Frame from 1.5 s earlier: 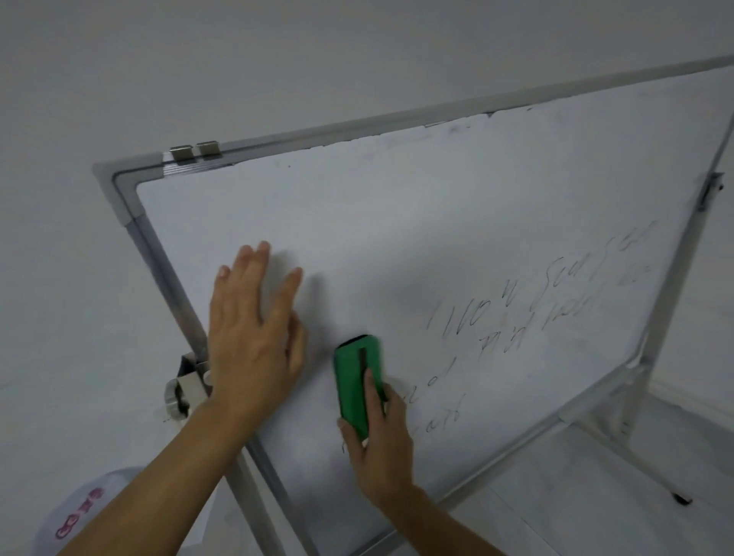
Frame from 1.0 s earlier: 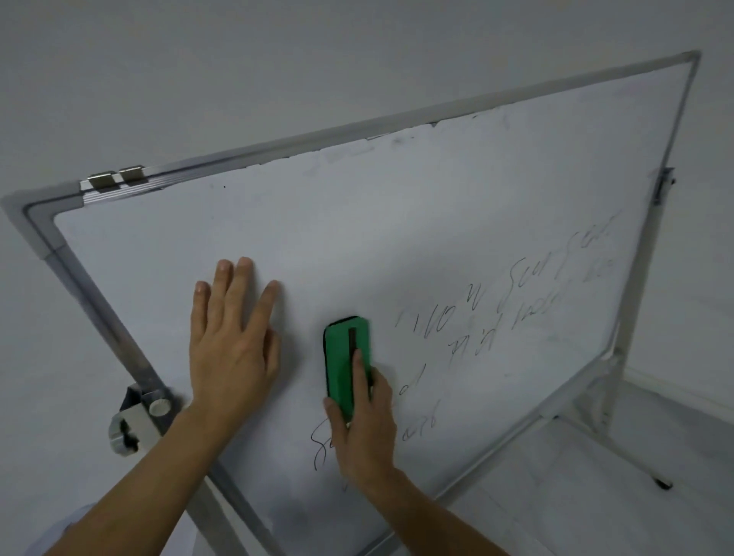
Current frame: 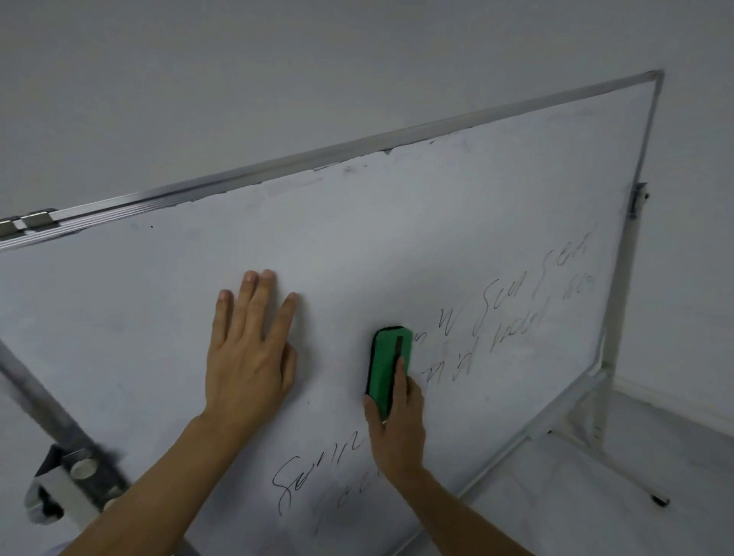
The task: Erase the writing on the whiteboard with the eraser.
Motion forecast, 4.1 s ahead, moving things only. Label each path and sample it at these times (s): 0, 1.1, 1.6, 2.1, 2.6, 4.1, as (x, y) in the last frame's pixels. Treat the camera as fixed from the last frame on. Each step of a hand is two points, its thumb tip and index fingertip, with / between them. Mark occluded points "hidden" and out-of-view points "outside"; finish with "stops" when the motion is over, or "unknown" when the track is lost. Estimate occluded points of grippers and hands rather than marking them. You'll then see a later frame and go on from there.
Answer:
green and black whiteboard eraser: (389, 370) (468, 335) (479, 324) (451, 337) (462, 297) (555, 287)
left hand: (278, 334)/(284, 290) (355, 302)/(359, 264) (397, 280)/(397, 248) (404, 271)/(410, 239) (405, 268)/(410, 239) (509, 213)/(509, 196)
right hand: (366, 393)/(407, 358) (449, 339)/(488, 329) (459, 330)/(495, 316) (435, 345)/(474, 326) (440, 313)/(479, 287) (542, 284)/(569, 281)

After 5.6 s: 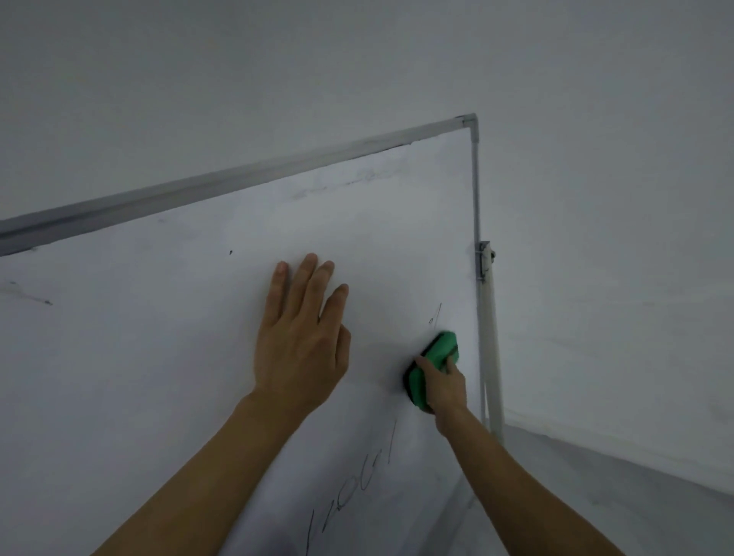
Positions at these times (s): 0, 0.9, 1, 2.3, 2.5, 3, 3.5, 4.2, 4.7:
green and black whiteboard eraser: (431, 369) (478, 324) (467, 321) (449, 367) (421, 400) (406, 418) (352, 514) (345, 513) (324, 537)
left hand: (333, 310)/(332, 286) (370, 302)/(370, 274) (366, 302)/(369, 273) (352, 323)/(362, 287) (336, 348)/(341, 311) (303, 379)/(299, 343) (211, 458)/(213, 406) outside/(76, 512) outside/(81, 513)
right hand: (413, 357)/(436, 356) (457, 336)/(487, 313) (452, 337)/(480, 315) (435, 374)/(461, 361) (406, 426)/(433, 391) (389, 444)/(419, 412) outside/(369, 490) (317, 550)/(361, 495) outside/(347, 511)

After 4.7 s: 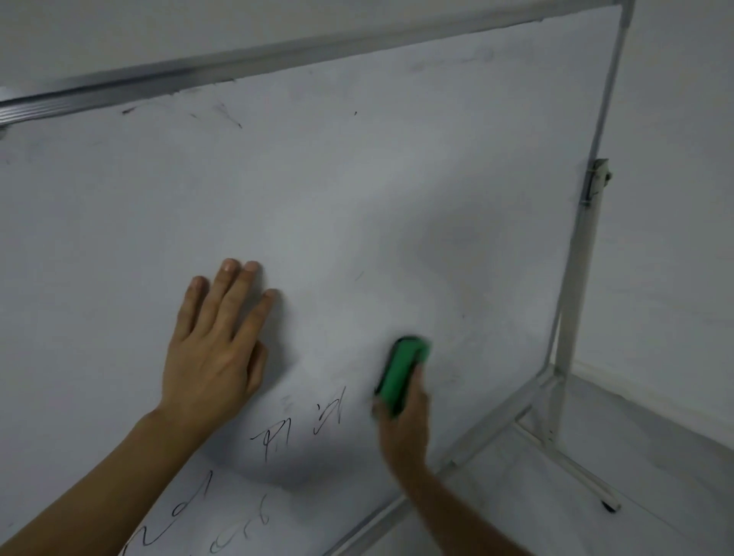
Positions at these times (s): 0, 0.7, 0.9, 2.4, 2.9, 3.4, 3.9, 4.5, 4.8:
green and black whiteboard eraser: (400, 375) (398, 383) (308, 445) (237, 408) (273, 406) (171, 464) outside outside outside
left hand: (250, 329)/(262, 286) (95, 421)/(99, 372) (63, 435)/(71, 382) outside unknown
right hand: (379, 392)/(420, 364) (369, 395)/(417, 382) (273, 474)/(330, 429) (192, 446)/(256, 401) (232, 432)/(301, 403) (124, 498)/(205, 449) outside outside outside

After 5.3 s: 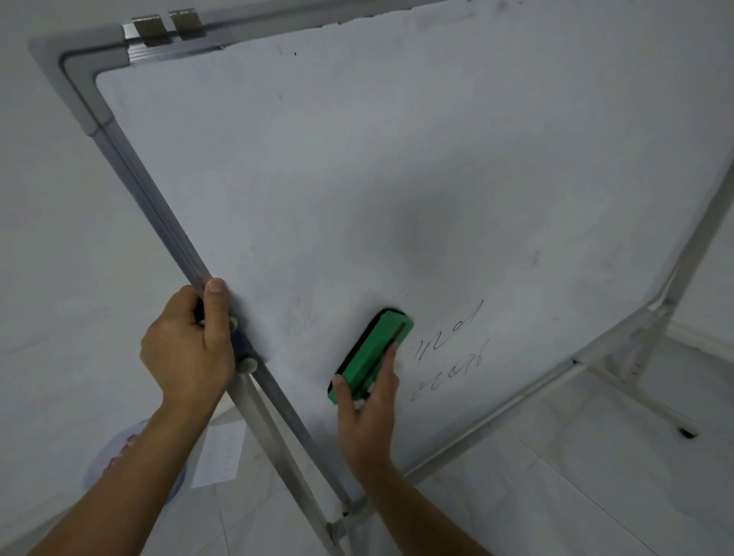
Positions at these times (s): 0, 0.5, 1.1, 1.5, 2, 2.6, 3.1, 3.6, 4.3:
green and black whiteboard eraser: (370, 355) (416, 336) (462, 345) (432, 311) (419, 306) (444, 402) (441, 410) (448, 409) (449, 383)
left hand: (207, 282)/(216, 321) (211, 280)/(220, 317) (214, 278)/(222, 315) (207, 278)/(218, 314) (215, 278)/(223, 311) (354, 314)/(357, 279) (361, 308)/(367, 275) (357, 309)/(362, 275) (346, 308)/(356, 275)
right hand: (336, 379)/(388, 348) (387, 351)/(436, 331) (446, 332)/(467, 339) (400, 328)/(450, 301) (385, 332)/(433, 302) (425, 391)/(445, 396) (430, 399)/(439, 412) (434, 403)/(446, 411) (430, 385)/(449, 378)

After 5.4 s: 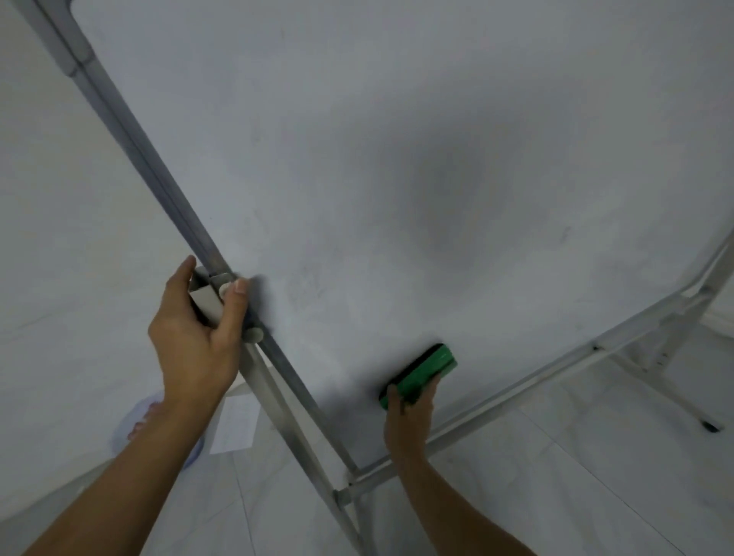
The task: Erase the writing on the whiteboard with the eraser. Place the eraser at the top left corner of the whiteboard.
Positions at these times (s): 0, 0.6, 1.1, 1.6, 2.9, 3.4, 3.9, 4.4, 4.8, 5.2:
green and black whiteboard eraser: (417, 376) (366, 431) (382, 260) (444, 74) (572, 218) (503, 165) (321, 112) (317, 106) (307, 105) hidden
left hand: (234, 279)/(195, 256) (234, 276)/(200, 260) (183, 288)/(186, 265) (182, 274)/(186, 251) (446, 198)/(421, 164) (490, 69)/(437, 104) (324, 35)/(253, 23) (336, 44)/(255, 18) (521, 136)/(488, 133) (733, 145)/(710, 136)
right hand: (390, 387)/(436, 370) (355, 417)/(358, 430) (351, 290)/(402, 245) (412, 138)/(463, 60) (572, 258)/(585, 195) (528, 200)/(481, 176) (461, 174)/(449, 162) (485, 190)/(481, 183) (572, 209)/(568, 207) outside

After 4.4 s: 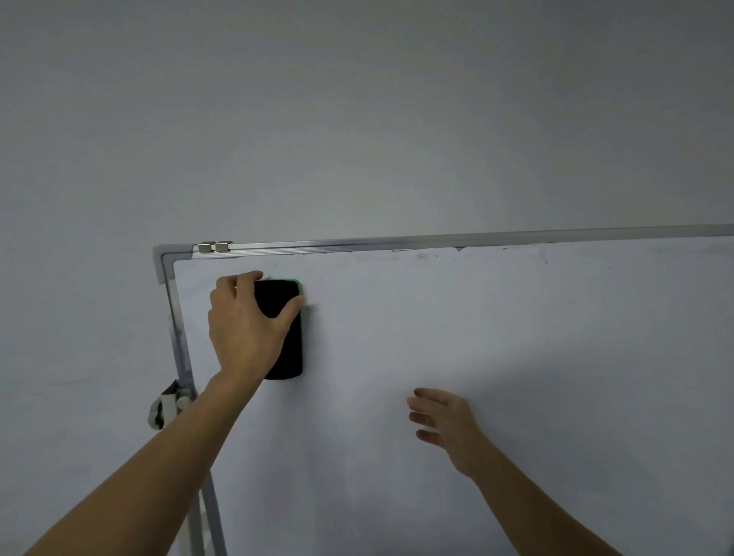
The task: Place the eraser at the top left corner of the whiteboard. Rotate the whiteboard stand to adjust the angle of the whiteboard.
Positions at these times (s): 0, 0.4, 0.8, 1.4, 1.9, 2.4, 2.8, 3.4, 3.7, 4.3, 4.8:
whiteboard on a wheeled stand: (482, 430) (482, 430) (482, 430) (482, 430) (537, 369) (584, 400) (619, 447) (610, 535) (572, 539) (477, 496) (477, 496)
left hand: (299, 297)/(260, 276) (408, 379)/(396, 367) (622, 428)/(605, 412) (713, 406)/(712, 379) (690, 410)/(699, 374) outside outside outside outside outside (366, 550)/(358, 502)
right hand: (408, 402)/(412, 394) (493, 440)/(496, 436) outside outside outside outside outside unknown

